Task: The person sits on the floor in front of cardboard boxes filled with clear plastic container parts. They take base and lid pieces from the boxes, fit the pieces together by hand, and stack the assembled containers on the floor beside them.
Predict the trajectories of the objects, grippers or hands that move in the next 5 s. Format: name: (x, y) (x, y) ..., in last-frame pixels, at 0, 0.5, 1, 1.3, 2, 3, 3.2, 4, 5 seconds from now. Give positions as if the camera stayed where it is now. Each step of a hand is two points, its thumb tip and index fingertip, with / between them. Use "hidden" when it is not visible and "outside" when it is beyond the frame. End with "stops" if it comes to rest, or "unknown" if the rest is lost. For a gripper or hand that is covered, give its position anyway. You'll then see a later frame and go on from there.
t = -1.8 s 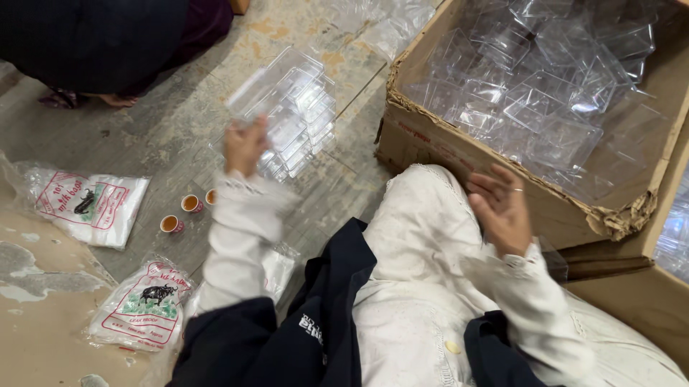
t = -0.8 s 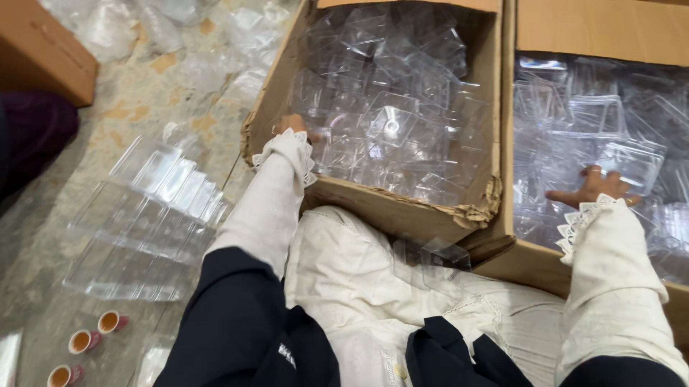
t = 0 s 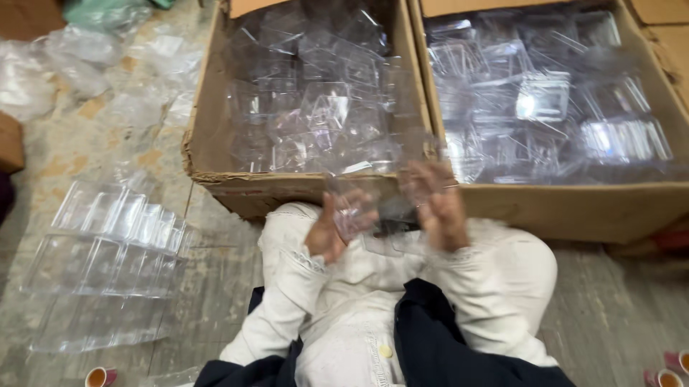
clear plastic container base: (351, 206) (348, 250) (299, 248) (303, 232) (317, 238) (324, 247) (329, 257) (301, 256) (37, 311)
clear plastic lid: (422, 167) (386, 225) (428, 213) (397, 254) (352, 249) (349, 250) (342, 253) (316, 251) (31, 309)
left hand: (322, 199)/(346, 184) (356, 261)/(322, 229) (254, 243)/(308, 214) (248, 226)/(305, 197) (285, 253)/(303, 199) (308, 271)/(317, 213) (293, 243)/(315, 216) (285, 260)/(283, 210) (21, 331)/(41, 328)
right hand: (436, 198)/(435, 164) (395, 235)/(402, 226) (431, 227)/(433, 222) (404, 263)/(408, 255) (342, 283)/(356, 230) (338, 281)/(355, 240) (335, 292)/(340, 234) (318, 275)/(314, 220) (348, 210)/(349, 191)

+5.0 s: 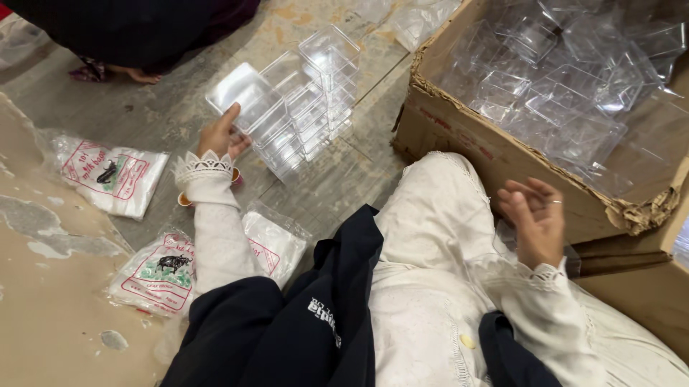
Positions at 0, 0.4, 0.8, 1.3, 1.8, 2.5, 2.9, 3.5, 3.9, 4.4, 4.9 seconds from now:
clear plastic container base: hidden hidden hidden (518, 49) (518, 45) (535, 165) (546, 189) (527, 196) (517, 192) (504, 196) (435, 190)
clear plastic lid: hidden hidden hidden outside outside (563, 207) (579, 227) (563, 224) (552, 220) (519, 201) (442, 191)
left hand: (234, 104)/(237, 112) (237, 109)/(241, 128) (298, 75)/(273, 56) (500, 98)/(532, 67) (501, 43)/(484, 48) (525, 179)/(539, 136) (517, 211)/(553, 151) (506, 201)/(545, 162) (494, 198)/(533, 165) (482, 174)/(496, 166) (435, 161)/(434, 164)
right hand: (518, 196)/(530, 181) (567, 214)/(580, 202) outside outside outside (531, 224)/(596, 191) (534, 249)/(621, 201) (531, 243)/(603, 207) (520, 242)/(583, 210) (515, 215)/(538, 186) (437, 217)/(461, 177)

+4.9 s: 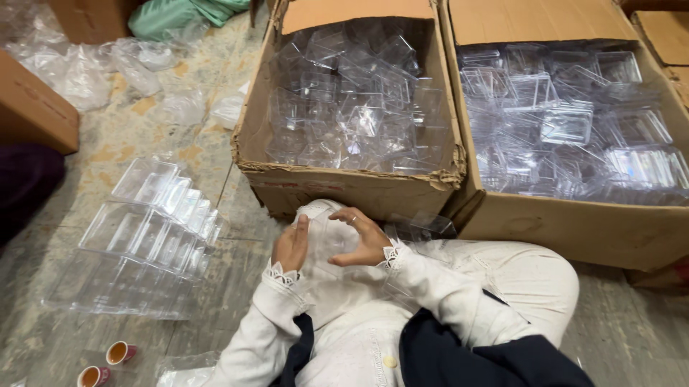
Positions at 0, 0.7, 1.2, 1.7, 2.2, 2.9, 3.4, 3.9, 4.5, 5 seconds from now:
clear plastic container base: (323, 236) (336, 229) (333, 223) (330, 218) (321, 218) (141, 156) (122, 166) stops
clear plastic lid: (328, 234) (339, 226) (335, 221) (332, 215) (321, 214) (139, 154) (119, 164) stops
clear plastic container base: hidden hidden hidden hidden hidden hidden hidden hidden (351, 113) (384, 182)
clear plastic lid: hidden hidden hidden hidden hidden hidden hidden hidden (528, 127) (408, 205)
left hand: (305, 217)/(311, 215) (348, 259)/(317, 214) (336, 248)/(318, 193) (327, 230)/(314, 201) (308, 219)/(301, 198) (128, 158)/(139, 184) (113, 175)/(109, 192) (336, 119)/(317, 99) (349, 95)/(335, 97) (363, 181)/(359, 164)
right hand: (334, 260)/(332, 217) (331, 238)/(334, 207) (346, 254)/(335, 203) (332, 239)/(326, 199) (345, 210)/(336, 192) (354, 190)/(349, 173) (486, 173)/(480, 170) (493, 154)/(514, 144) (524, 117)/(538, 121) (417, 211)/(430, 197)

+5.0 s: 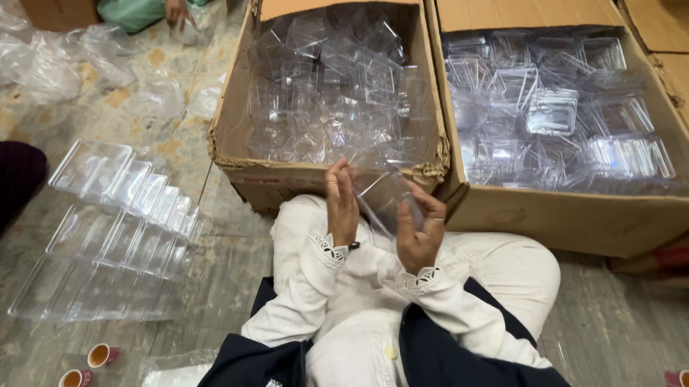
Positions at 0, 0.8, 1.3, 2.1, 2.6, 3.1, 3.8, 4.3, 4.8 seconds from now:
clear plastic container base: (366, 177) (341, 223) (346, 232) (334, 232) (334, 226) (334, 228) (304, 197) (66, 218) (47, 221)
clear plastic lid: (390, 202) (379, 228) (379, 239) (369, 234) (358, 225) (353, 227) (305, 194) (62, 216) (44, 220)
left hand: (343, 177)/(341, 159) (327, 236)/(343, 174) (334, 245)/(347, 191) (326, 251)/(334, 202) (319, 224)/(332, 200) (341, 249)/(321, 193) (295, 232)/(264, 208) (57, 217)/(66, 240) (195, 137)/(165, 122)
right hand: (398, 208)/(412, 193) (365, 265)/(377, 208) (367, 271)/(377, 213) (356, 274)/(367, 212) (349, 270)/(358, 206) (355, 259)/(354, 202) (334, 212)/(335, 185) (413, 190)/(409, 178) (477, 143)/(513, 112)

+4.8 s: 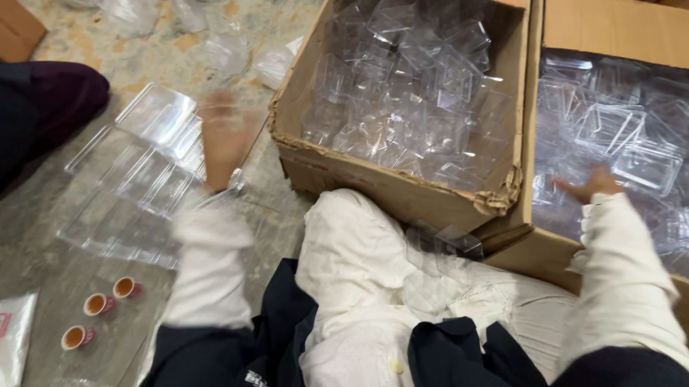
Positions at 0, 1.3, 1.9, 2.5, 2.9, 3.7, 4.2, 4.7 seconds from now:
clear plastic container base: hidden (377, 126) (387, 215) (400, 220) (404, 217) (406, 229) (377, 251) (358, 232)
clear plastic lid: hidden (596, 163) (412, 227) (433, 253) (435, 246) (426, 251) (393, 254) (366, 229)
left hand: (255, 110)/(229, 87) (358, 108)/(392, 114) (371, 198)/(412, 178) (370, 213)/(410, 182) (387, 221)/(408, 179) (392, 228)/(411, 187) (366, 211)/(387, 231) (362, 271)/(347, 215)
right hand: (544, 181)/(598, 157) (613, 161)/(614, 164) (390, 265)/(418, 228) (405, 282)/(451, 232) (408, 277)/(444, 235) (404, 281)/(439, 236) (388, 296)/(401, 226) (359, 246)/(373, 205)

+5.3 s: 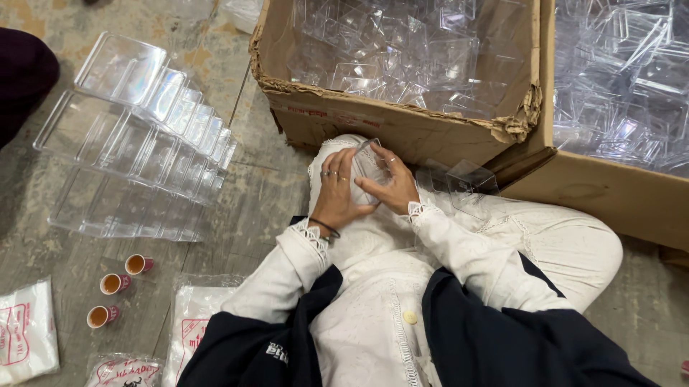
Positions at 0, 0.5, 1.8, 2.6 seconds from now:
clear plastic container base: (364, 172) (374, 155) (69, 183) hidden
clear plastic lid: (368, 169) (376, 151) (64, 180) hidden
left hand: (376, 203)/(353, 148) (365, 177)/(341, 155) (51, 191)/(80, 232) unknown
right hand: (362, 181)/(376, 144) (408, 165)/(409, 150) (466, 177)/(462, 159) (644, 315)/(663, 315)

